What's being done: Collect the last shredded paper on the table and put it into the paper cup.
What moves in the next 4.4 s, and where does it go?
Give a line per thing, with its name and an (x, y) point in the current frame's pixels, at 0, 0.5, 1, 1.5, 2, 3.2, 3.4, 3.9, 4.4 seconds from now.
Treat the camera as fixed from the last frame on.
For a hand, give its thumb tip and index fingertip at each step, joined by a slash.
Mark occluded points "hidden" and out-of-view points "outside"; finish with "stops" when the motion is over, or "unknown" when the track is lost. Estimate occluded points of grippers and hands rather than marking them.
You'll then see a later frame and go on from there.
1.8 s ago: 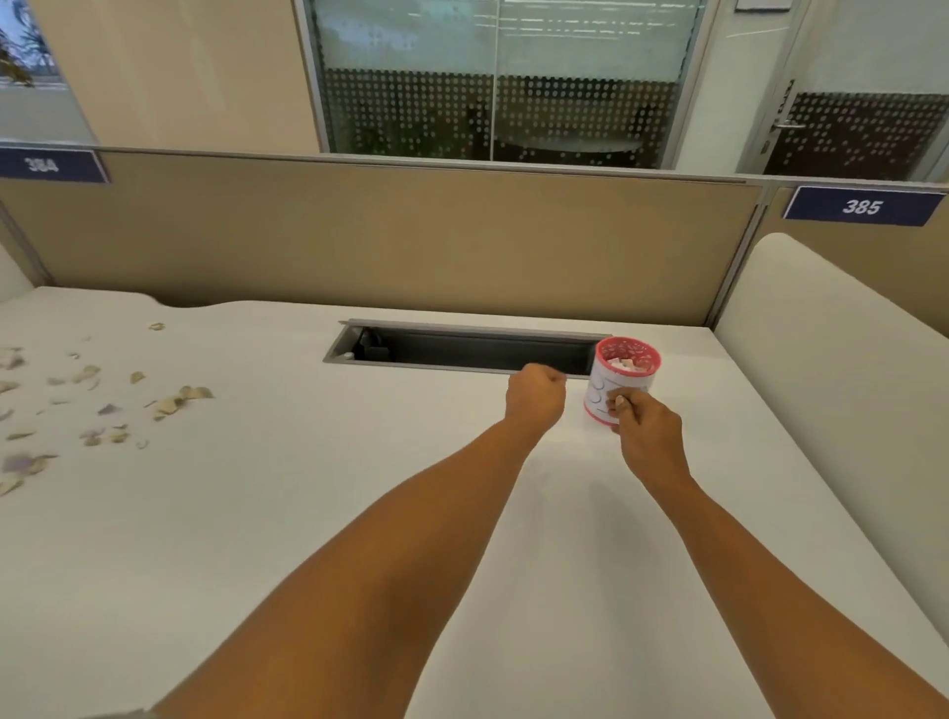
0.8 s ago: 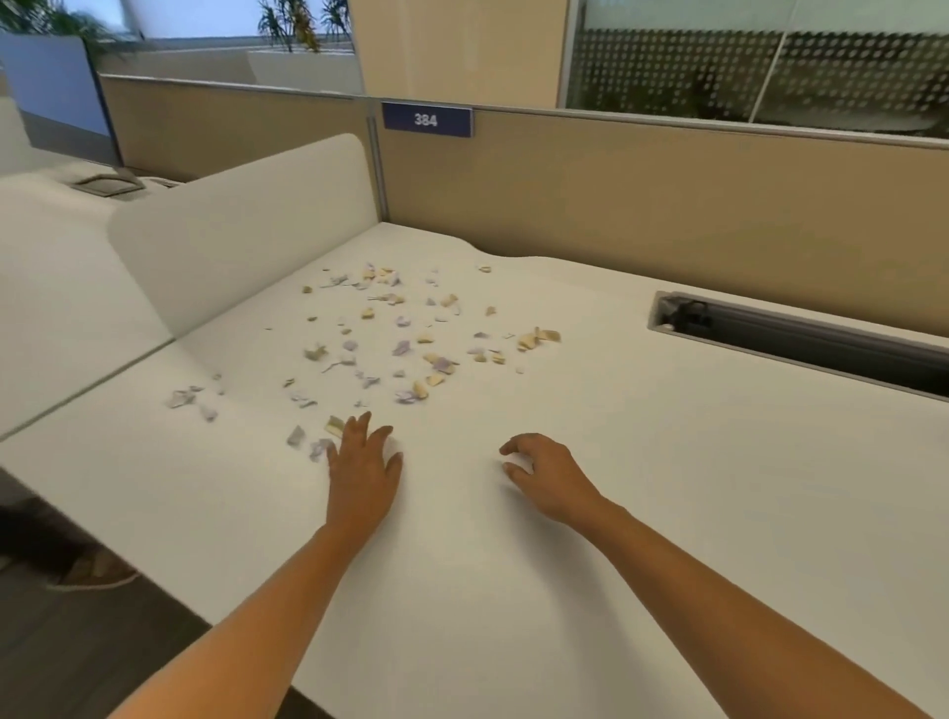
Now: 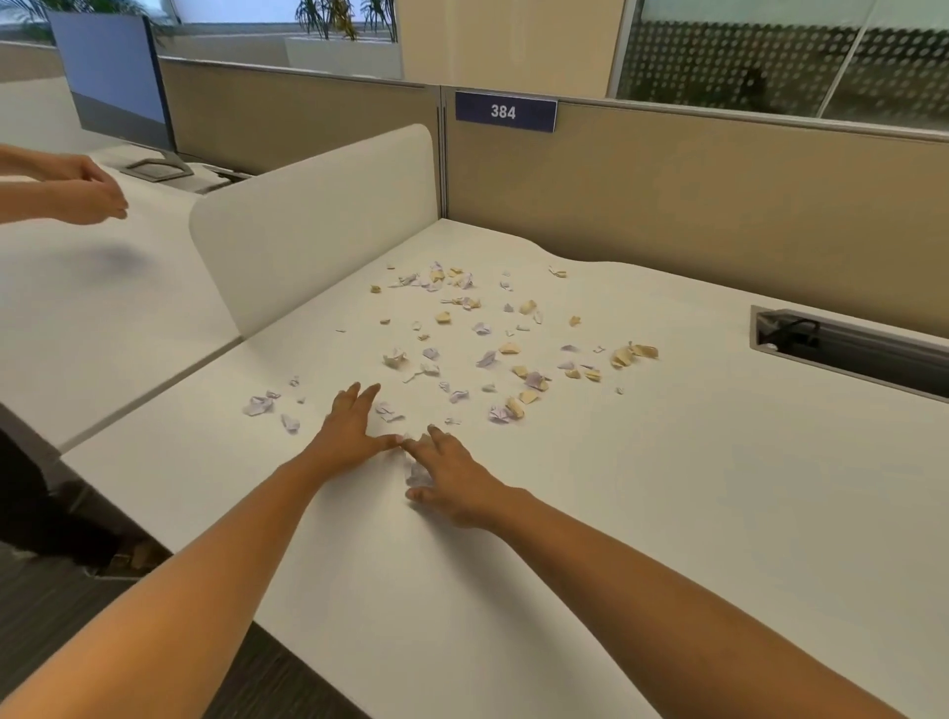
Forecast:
bunch of paper scraps: (385, 412) (391, 424) (407, 439) (410, 447) (397, 459) (633, 550) (597, 560) (573, 566) (612, 547)
bunch of paper scraps: (417, 474) (409, 480) (444, 488) (451, 483) (443, 514) (874, 595) (903, 617) outside outside
left hand: (400, 433)/(376, 381) (381, 420)/(399, 402) (411, 434)/(409, 427) (402, 437)/(407, 438) (393, 456)/(396, 455) (637, 554)/(637, 553) (616, 579)/(592, 552) (601, 578)/(551, 562) (617, 560)/(595, 550)
right hand: (407, 485)/(403, 434) (424, 471)/(402, 469) (444, 482)/(441, 478) (454, 483)/(444, 470) (468, 509)/(451, 522) (899, 596)/(865, 593) (929, 616)/(892, 607) outside/(944, 628) outside

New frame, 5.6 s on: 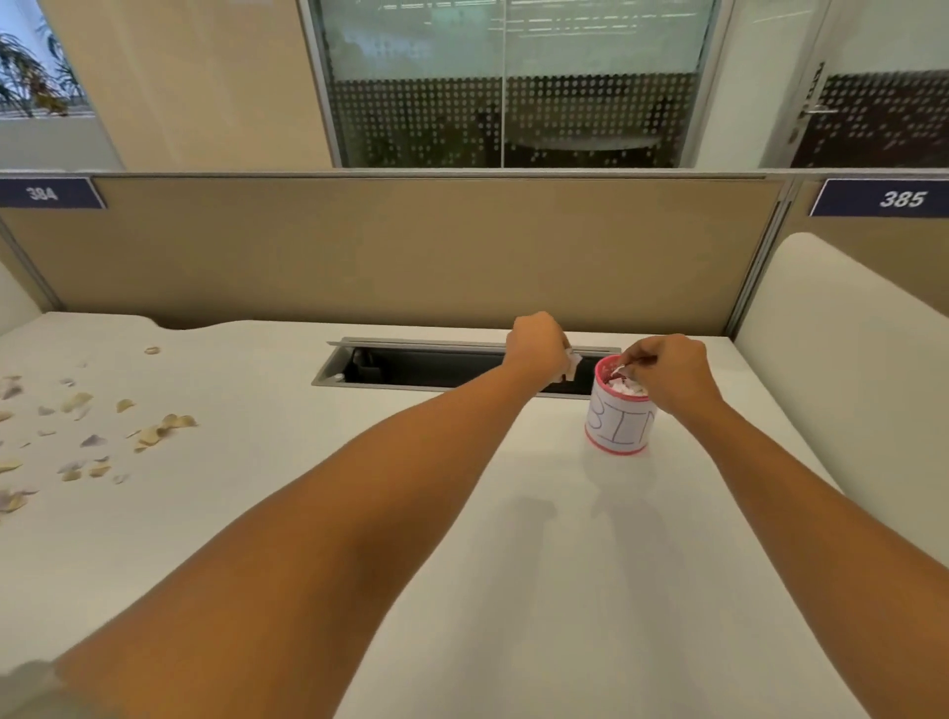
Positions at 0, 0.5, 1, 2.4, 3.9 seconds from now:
bunch of paper scraps: (571, 362) (622, 376) hidden hidden hidden
bunch of paper scraps: outside outside outside outside (22, 544)
bunch of paper scraps: (83, 470) (83, 470) (83, 470) (83, 470) (68, 528)
left hand: (570, 358)/(560, 354) (616, 359)/(610, 348) (620, 355)/(616, 352) outside outside/(31, 530)
right hand: (626, 361)/(622, 359) (652, 343)/(640, 343) (658, 351)/(637, 348) (116, 514)/(139, 477) (106, 519)/(83, 535)

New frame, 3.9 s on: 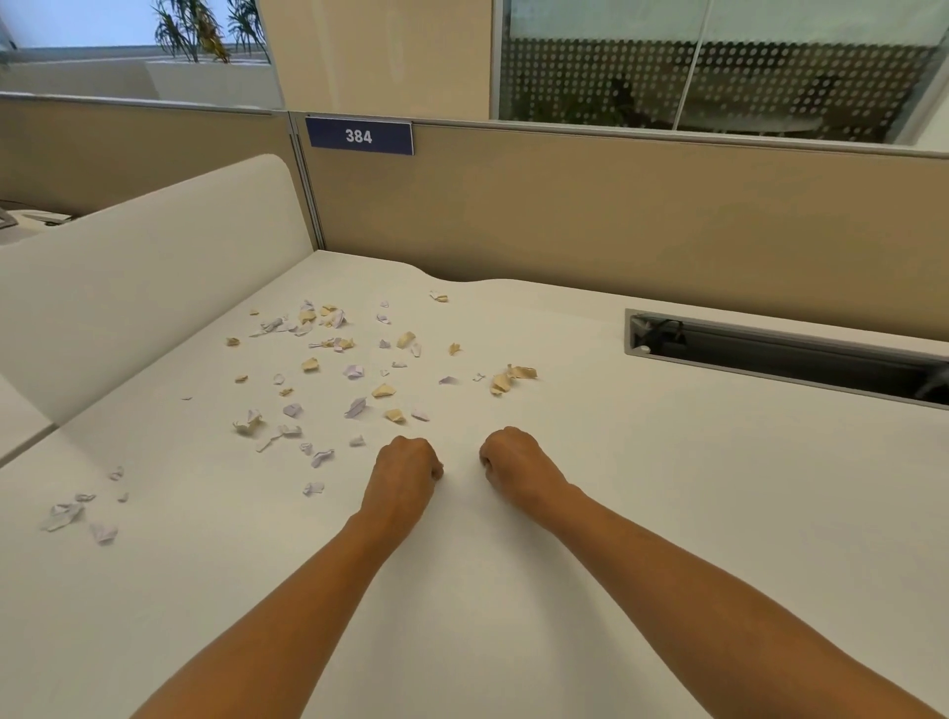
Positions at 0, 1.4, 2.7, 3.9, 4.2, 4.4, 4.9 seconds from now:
bunch of paper scraps: (436, 468) outside hidden hidden hidden hidden hidden
bunch of paper scraps: (486, 461) outside hidden hidden hidden hidden hidden
left hand: (426, 460)/(437, 456) outside outside outside outside/(933, 418) (868, 480)/(814, 442) (519, 437)/(501, 415)
right hand: (510, 458)/(495, 470) outside outside outside outside (939, 448)/(913, 445) (621, 441)/(614, 434)

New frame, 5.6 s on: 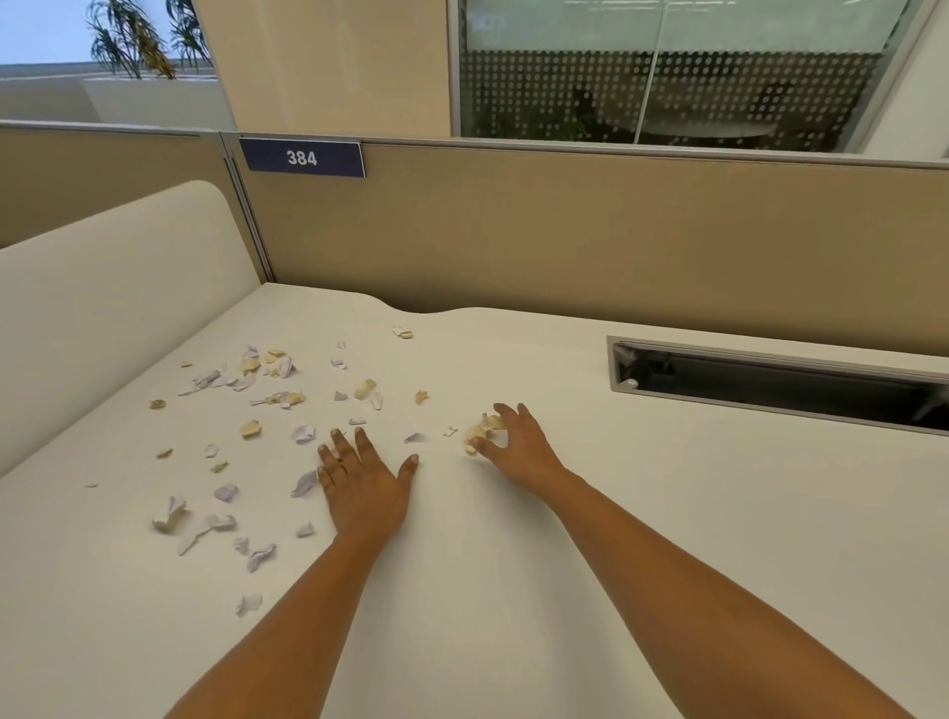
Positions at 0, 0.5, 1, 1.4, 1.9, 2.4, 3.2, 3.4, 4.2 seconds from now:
bunch of paper scraps: hidden hidden (391, 499) (397, 501) (408, 516) (458, 545) (904, 481) outside outside
bunch of yellow paper scraps: (485, 433) (406, 432) (425, 469) (480, 462) (453, 479) (503, 522) outside outside outside
left hand: (410, 450)/(352, 425) (394, 470)/(381, 439) (373, 515)/(392, 502) (388, 489)/(389, 493) (403, 503)/(400, 507) (445, 529)/(448, 529) (908, 472)/(863, 474) outside outside
right hand: (472, 437)/(494, 403) (416, 455)/(400, 427) (449, 472)/(439, 476) (497, 472)/(485, 463) (476, 494)/(472, 511) (518, 521)/(513, 518) outside outside outside

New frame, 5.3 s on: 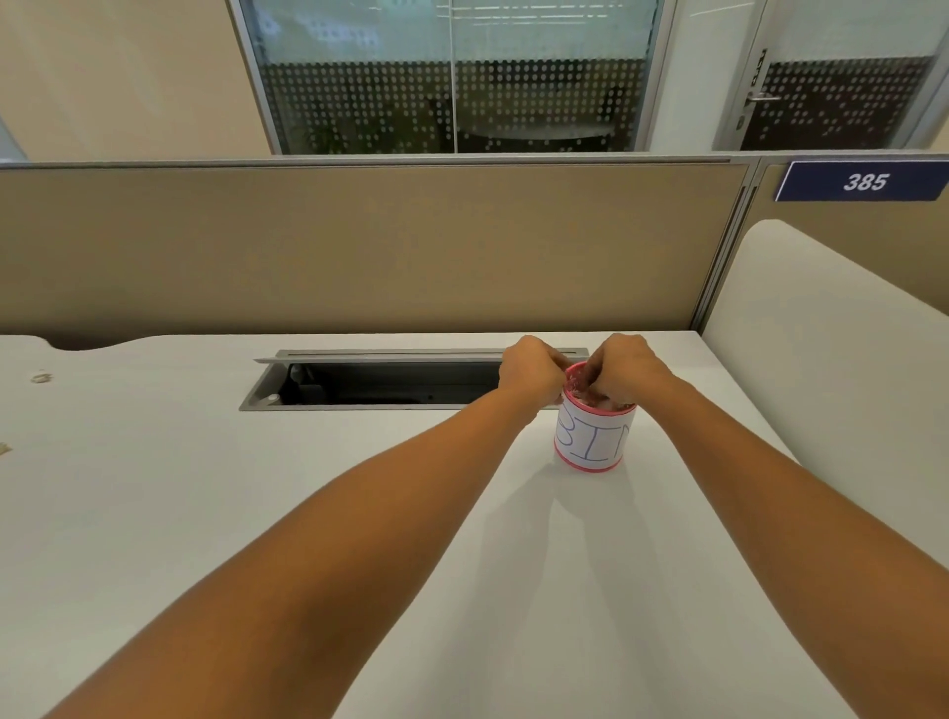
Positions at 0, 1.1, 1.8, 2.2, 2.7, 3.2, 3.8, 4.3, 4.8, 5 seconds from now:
bunch of paper scraps: outside outside outside outside outside outside outside outside (342, 556) (453, 485)
bunch of paper scraps: outside outside outside outside outside outside outside (52, 666) (513, 471) (590, 397)
left hand: (562, 380)/(566, 370) outside outside outside outside outside outside outside (348, 533)/(350, 523) (462, 461)/(456, 455)
right hand: (584, 382)/(590, 374) (19, 687)/(55, 640) outside outside outside outside outside (38, 693)/(19, 688) (506, 485)/(503, 469) (587, 404)/(592, 389)

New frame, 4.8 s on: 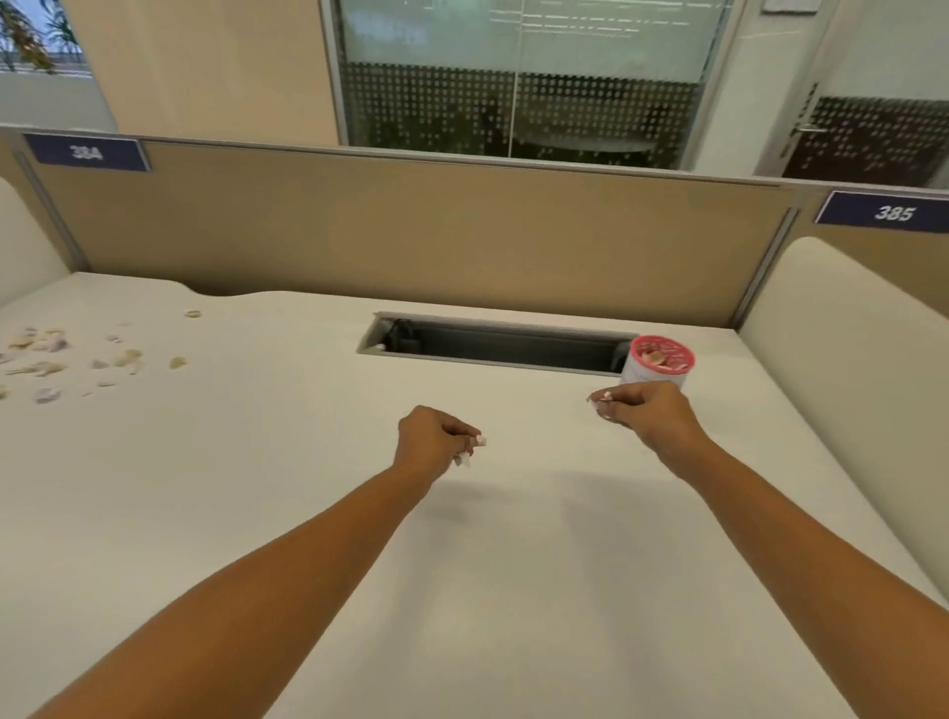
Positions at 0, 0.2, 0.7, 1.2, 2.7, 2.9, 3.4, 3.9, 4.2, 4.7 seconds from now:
bunch of paper scraps: (472, 448) (551, 409) (648, 332) hidden hidden hidden hidden hidden hidden hidden
bunch of paper scraps: (601, 400) (658, 356) (661, 358) hidden hidden hidden hidden hidden hidden hidden
small yellow paper scrap: (176, 362) (176, 362) (176, 362) (176, 362) (176, 362) (176, 362) (176, 362) (176, 362) (176, 362) (150, 361)
left hand: (476, 433)/(472, 429) (559, 393)/(550, 391) (644, 322)/(639, 323) (663, 321)/(648, 322) (155, 478)/(174, 474) outside outside outside outside outside
right hand: (597, 408)/(591, 399) (657, 359)/(659, 351) (684, 337)/(670, 330) (690, 329)/(677, 323) (249, 482)/(238, 484) (113, 501)/(107, 500) outside (44, 462)/(46, 456) (99, 405)/(122, 386) (120, 364)/(151, 346)

